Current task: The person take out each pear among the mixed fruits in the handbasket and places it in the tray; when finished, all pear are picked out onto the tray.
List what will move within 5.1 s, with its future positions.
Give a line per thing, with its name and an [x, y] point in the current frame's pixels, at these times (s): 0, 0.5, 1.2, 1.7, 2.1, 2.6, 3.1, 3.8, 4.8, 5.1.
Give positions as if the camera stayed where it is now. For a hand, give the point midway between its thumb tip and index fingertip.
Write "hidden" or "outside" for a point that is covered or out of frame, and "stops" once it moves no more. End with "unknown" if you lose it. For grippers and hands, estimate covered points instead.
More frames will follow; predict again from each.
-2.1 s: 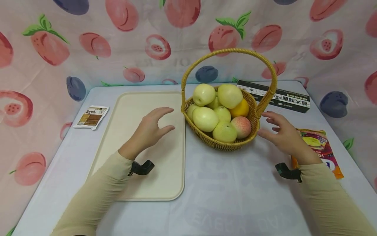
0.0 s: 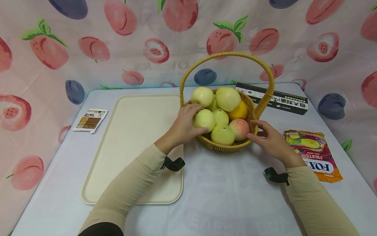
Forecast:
yellow-green pear: [204, 121] [203, 122] [204, 122] [201, 121] [181, 115] [149, 109] [135, 104] [122, 104] [123, 101] [123, 99]
left hand: [207, 118] [206, 119] [210, 120] [206, 118] [186, 114] [154, 108] [137, 101] [123, 99] [121, 95] [120, 94]

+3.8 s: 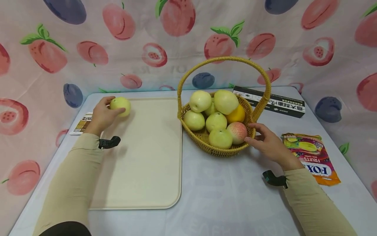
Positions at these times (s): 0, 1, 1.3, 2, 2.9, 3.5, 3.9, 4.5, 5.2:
left hand: [122, 102] [119, 98] [119, 97] [116, 95] [134, 104] [169, 125] [188, 135] [213, 136] [225, 133]

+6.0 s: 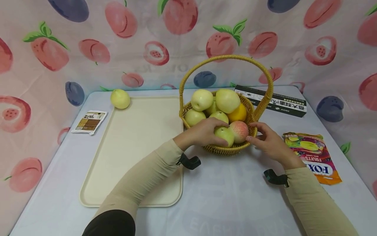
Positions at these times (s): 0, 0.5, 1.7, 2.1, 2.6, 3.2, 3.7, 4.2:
yellow-green pear: [223, 137] [223, 137] [232, 135] [231, 135] [219, 131] [207, 128] [189, 126] [171, 127]
left hand: [229, 135] [228, 134] [241, 129] [239, 130] [226, 127] [214, 125] [194, 121] [176, 122]

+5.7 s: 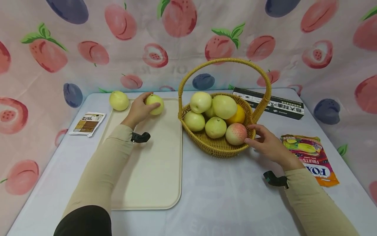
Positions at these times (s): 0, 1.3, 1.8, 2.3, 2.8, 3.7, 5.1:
yellow-green pear: [154, 105] [154, 101] [152, 99] stops
left hand: [157, 98] [156, 94] [155, 93] [154, 92] [153, 92] [152, 91] [208, 120]

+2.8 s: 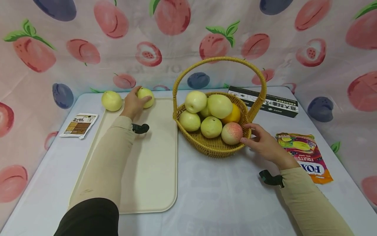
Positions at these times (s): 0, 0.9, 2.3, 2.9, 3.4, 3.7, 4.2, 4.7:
left hand: [147, 92] [146, 91] [203, 120] [218, 125] [217, 127] [218, 128] [218, 130] [220, 132]

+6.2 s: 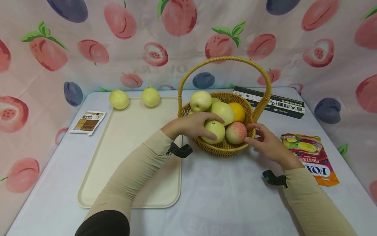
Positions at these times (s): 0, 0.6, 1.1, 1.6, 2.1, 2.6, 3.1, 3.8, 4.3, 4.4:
yellow-green pear: [214, 132] [211, 130] [203, 127] [183, 129] [157, 126] [136, 122] [123, 119] [115, 117] [113, 114] [113, 114]
left hand: [221, 130] [219, 128] [210, 125] [190, 128] [163, 124] [142, 117] [129, 113] [118, 111] [115, 107] [115, 107]

